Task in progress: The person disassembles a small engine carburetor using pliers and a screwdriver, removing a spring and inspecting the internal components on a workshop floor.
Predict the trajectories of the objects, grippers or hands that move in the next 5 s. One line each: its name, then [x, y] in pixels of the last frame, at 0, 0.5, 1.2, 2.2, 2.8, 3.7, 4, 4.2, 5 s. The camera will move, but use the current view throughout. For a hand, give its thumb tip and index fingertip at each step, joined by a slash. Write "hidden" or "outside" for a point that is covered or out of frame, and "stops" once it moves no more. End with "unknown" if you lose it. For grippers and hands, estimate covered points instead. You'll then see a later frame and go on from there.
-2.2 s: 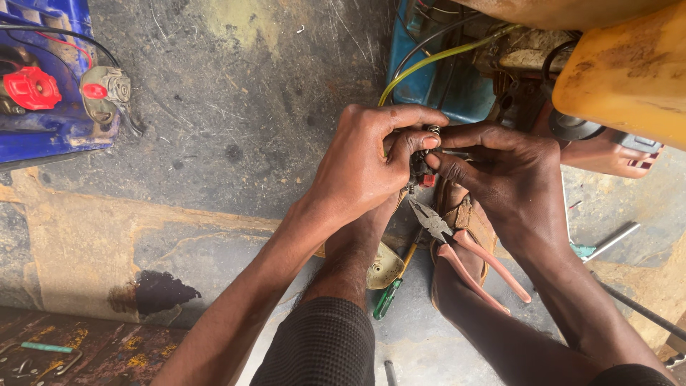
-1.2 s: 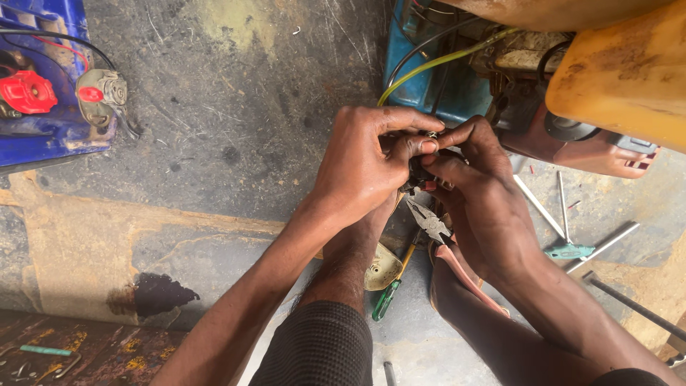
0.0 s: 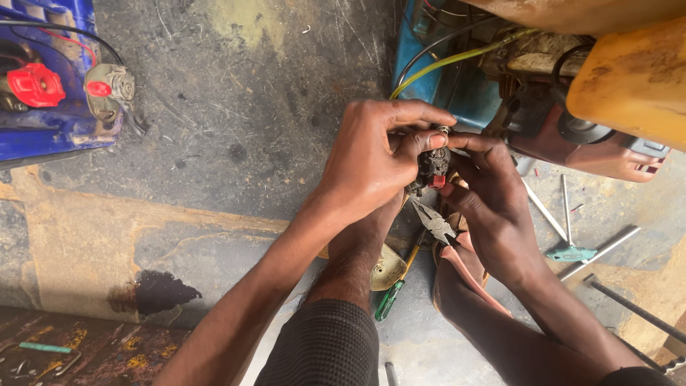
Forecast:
small carburetor with spring and red knob: [432, 165] [424, 165] [422, 164] [411, 162] [414, 163] [403, 155] [406, 159] [405, 159] [402, 163]
green-handled screwdriver with yellow shaft: [398, 284] [398, 284] [398, 284] [393, 299] [421, 299] [566, 257] [599, 212] [589, 198] [570, 183]
left hand: [433, 134]/[453, 117] [428, 134]/[445, 120] [423, 137]/[441, 122] [403, 139]/[432, 124] [413, 143]/[433, 126] [390, 134]/[423, 120] [400, 136]/[428, 121] [399, 136]/[429, 121] [393, 145]/[424, 128]
right hand: [447, 185]/[449, 144] [443, 194]/[438, 141] [453, 189]/[450, 149] [443, 245]/[406, 253] [447, 262]/[415, 268] [586, 249]/[537, 264] [657, 234]/[591, 234] [660, 218]/[576, 219] [639, 172]/[557, 186]

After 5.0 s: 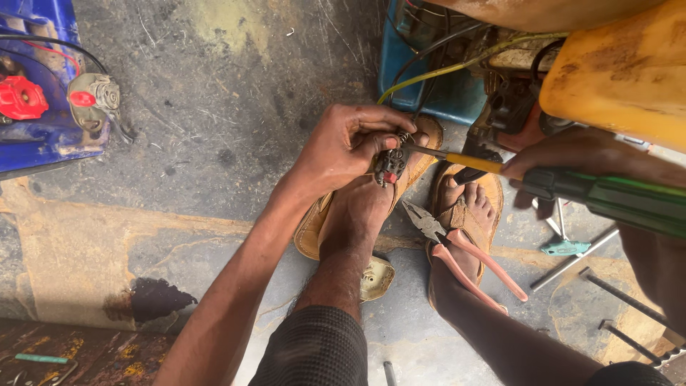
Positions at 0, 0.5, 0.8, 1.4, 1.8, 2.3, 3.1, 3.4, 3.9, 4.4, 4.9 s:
green-handled screwdriver with yellow shaft: [552, 181] [560, 203] [563, 185] [524, 129] [513, 92] [504, 82] [533, 108] [526, 110] [503, 84] [471, 72] [449, 71]
left hand: [383, 145]/[412, 127] [383, 144]/[418, 132] [384, 144]/[417, 130] [390, 140]/[415, 130] [385, 143]/[413, 132] [390, 144]/[413, 129] [400, 150]/[419, 129] [400, 151]/[417, 132] [402, 155]/[417, 132] [391, 157]/[408, 138] [388, 150]/[402, 140]
right hand: [620, 169]/[544, 183] [539, 166]/[528, 161] [534, 143]/[529, 144] [497, 121]/[597, 88] [476, 105]/[552, 62] [460, 100]/[552, 50] [471, 114]/[514, 74] [464, 117]/[489, 85] [447, 97]/[558, 41] [421, 79]/[519, 19] [409, 107]/[441, 60]

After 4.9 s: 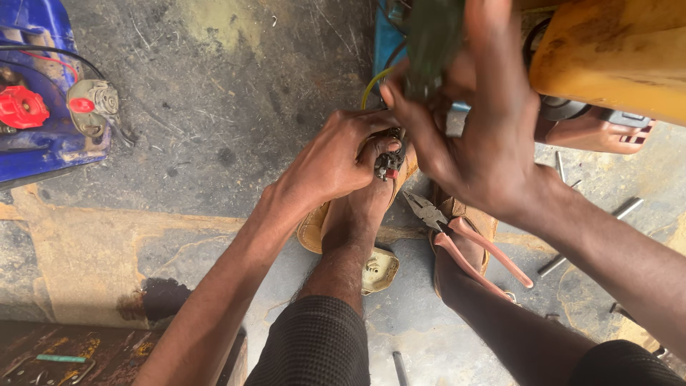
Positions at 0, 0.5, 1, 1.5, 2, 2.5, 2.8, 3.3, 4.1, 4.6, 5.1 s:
green-handled screwdriver with yellow shaft: hidden [430, 251] [400, 237] [395, 255] stops
left hand: [385, 144]/[399, 134] [388, 145]/[408, 123] [374, 139]/[408, 120] [374, 142]/[406, 124] [375, 140]/[406, 123] [371, 139]/[406, 123] [374, 140]/[408, 124] [368, 141]/[407, 124] [369, 141]/[400, 125] [367, 137]/[400, 129] [362, 138]/[396, 133]
right hand: [398, 99]/[424, 49] [438, 284]/[407, 264] [400, 261]/[380, 250] [402, 199]/[407, 147] [391, 187]/[402, 148] [386, 186]/[401, 139] [385, 181]/[403, 134] [384, 176]/[399, 137] [376, 180]/[395, 136] [374, 184]/[391, 144] [373, 184]/[388, 146]

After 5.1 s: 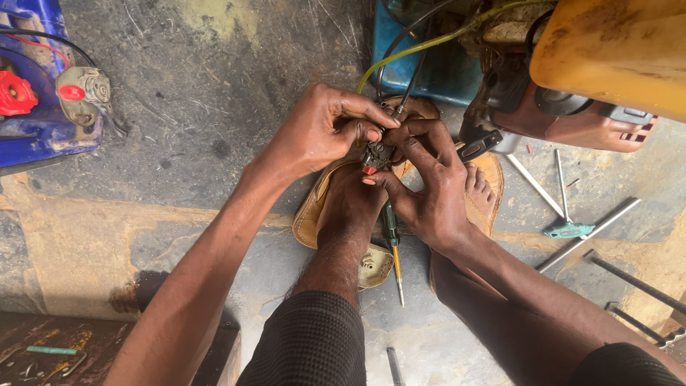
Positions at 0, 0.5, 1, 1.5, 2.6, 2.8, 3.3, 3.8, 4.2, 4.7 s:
small carburetor with spring and red knob: [376, 155] [376, 159] [376, 162] [369, 171] [224, 239] [229, 213] [292, 206] [340, 174] [332, 168] [348, 156]
black throttle cable with metal tip: [405, 96] [405, 96] [405, 96] [405, 96] hidden hidden hidden [422, 77] [404, 80] [412, 63]
left hand: [358, 131]/[393, 125] [357, 130]/[388, 120] [361, 135]/[389, 119] [364, 144]/[389, 130] [198, 185]/[217, 162] [209, 184]/[223, 166] [272, 166]/[292, 150] [314, 143]/[340, 132] [302, 135]/[327, 129] [322, 117]/[348, 115]
right hand: [369, 177]/[384, 138] [368, 179]/[383, 136] [370, 186]/[386, 142] [383, 163]/[408, 129] [396, 126]/[405, 102] [349, 155]/[349, 137] [355, 158]/[340, 152] [407, 74]/[387, 71] [403, 81]/[404, 78] [404, 77]/[409, 79]

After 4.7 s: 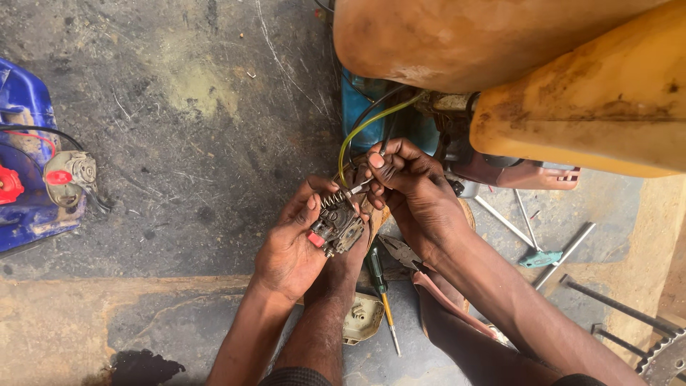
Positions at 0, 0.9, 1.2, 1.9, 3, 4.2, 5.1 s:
small carburetor with spring and red knob: [337, 225] [351, 217] [355, 216] [360, 216] [350, 219] [349, 221] [345, 216]
left hand: [312, 197]/[333, 191] [328, 190]/[344, 184] [333, 193]/[347, 184] [347, 203]/[353, 183] [333, 196]/[349, 186] [326, 189]/[349, 184] [324, 178]/[336, 177]
right hand: [375, 159]/[379, 160] [388, 139]/[383, 139] [385, 137]/[384, 143] [387, 137]/[383, 138] [375, 146]/[379, 147] [375, 147]/[380, 150] [373, 151]/[377, 148]

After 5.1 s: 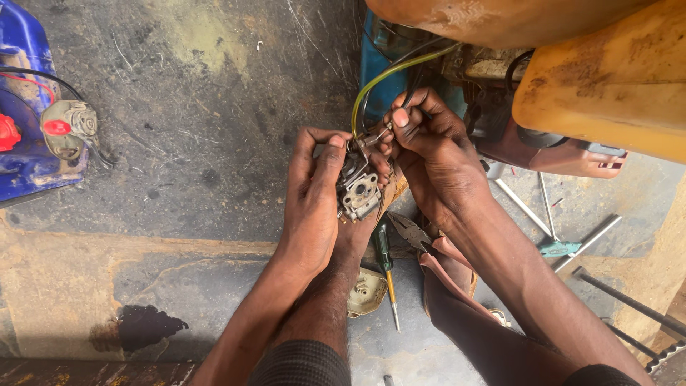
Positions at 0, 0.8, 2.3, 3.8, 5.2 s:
small carburetor with spring and red knob: [358, 186] [372, 172] [376, 160] [382, 152] [398, 152]
black throttle cable with metal tip: [390, 124] [403, 106] [399, 114] [395, 111] hidden
left hand: [338, 141]/[351, 141] [349, 125]/[360, 124] [359, 131]/[371, 121] [367, 104]/[376, 104] [371, 126]/[381, 124]
right hand: [396, 114]/[400, 110] [394, 111]/[400, 107] [416, 104]/[411, 107] [409, 91]/[421, 101] [383, 180]/[412, 112]

